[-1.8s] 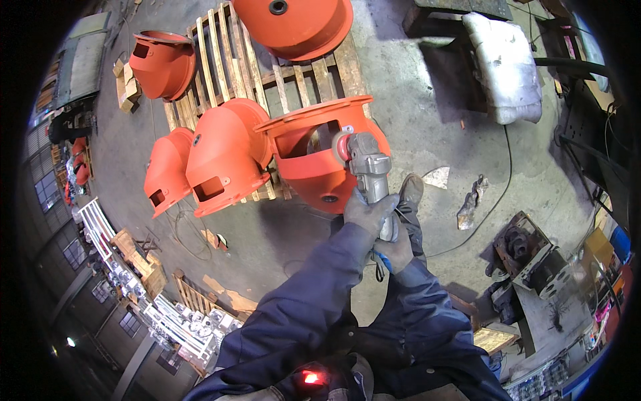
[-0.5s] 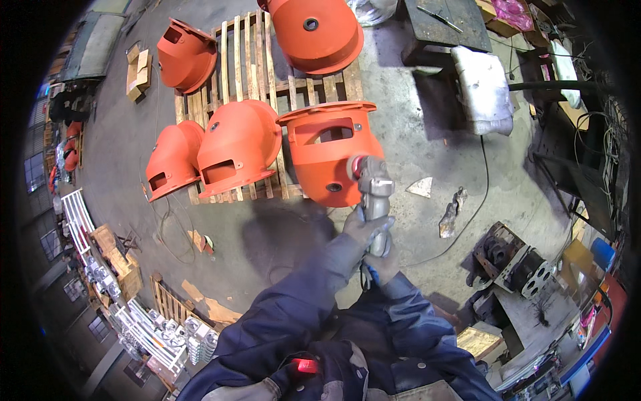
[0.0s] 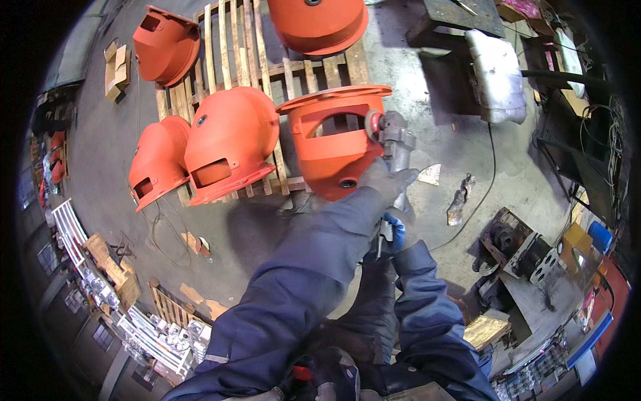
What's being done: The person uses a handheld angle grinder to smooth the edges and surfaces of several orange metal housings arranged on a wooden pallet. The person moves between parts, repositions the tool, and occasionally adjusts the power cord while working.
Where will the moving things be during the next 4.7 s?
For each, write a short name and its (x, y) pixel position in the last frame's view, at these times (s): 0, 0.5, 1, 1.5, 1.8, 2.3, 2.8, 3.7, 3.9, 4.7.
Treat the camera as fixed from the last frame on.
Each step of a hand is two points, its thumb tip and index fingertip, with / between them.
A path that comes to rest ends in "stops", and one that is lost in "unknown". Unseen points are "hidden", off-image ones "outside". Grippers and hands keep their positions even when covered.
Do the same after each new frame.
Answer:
grey angle grinder: (397, 152) (311, 187) (293, 172) (289, 167) (288, 168) (286, 169) (286, 169) (289, 171) (289, 166) (265, 202)
left hand: (414, 176)/(389, 170) (335, 210)/(331, 202) (308, 189)/(312, 185) (302, 182)/(306, 183) (301, 183)/(308, 183) (301, 179)/(305, 182) (299, 184)/(304, 183) (301, 189)/(306, 184) (304, 184)/(308, 181) (277, 226)/(284, 216)
right hand: (385, 211)/(386, 191) (318, 248)/(337, 216) (293, 226)/(317, 196) (291, 219)/(314, 188) (294, 221)/(315, 190) (292, 219)/(313, 189) (291, 221)/(312, 188) (290, 220)/(313, 194) (292, 217)/(312, 186) (266, 258)/(289, 225)

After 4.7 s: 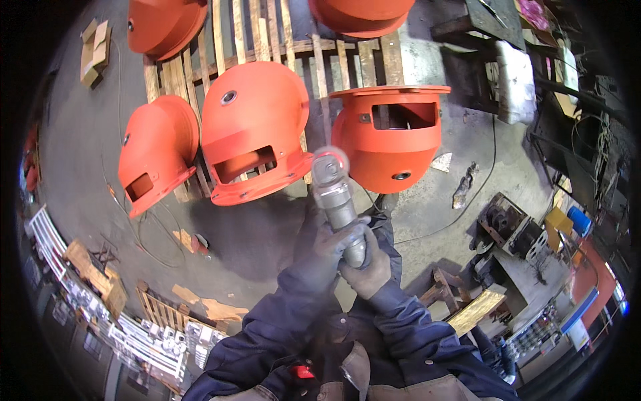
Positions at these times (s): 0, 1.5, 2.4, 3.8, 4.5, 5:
grey angle grinder: (337, 200) (459, 156) (463, 178) (311, 171) (304, 169) (305, 169)
left hand: (362, 228)/(360, 215) (472, 177)/(456, 168) (474, 206)/(461, 188) (328, 202)/(318, 189) (320, 198)/(312, 185) (321, 199)/(313, 187)
right hand: (343, 263)/(365, 224) (448, 205)/(451, 185) (446, 231)/(453, 210) (302, 229)/(309, 207) (295, 225)/(306, 203) (296, 225)/(306, 204)

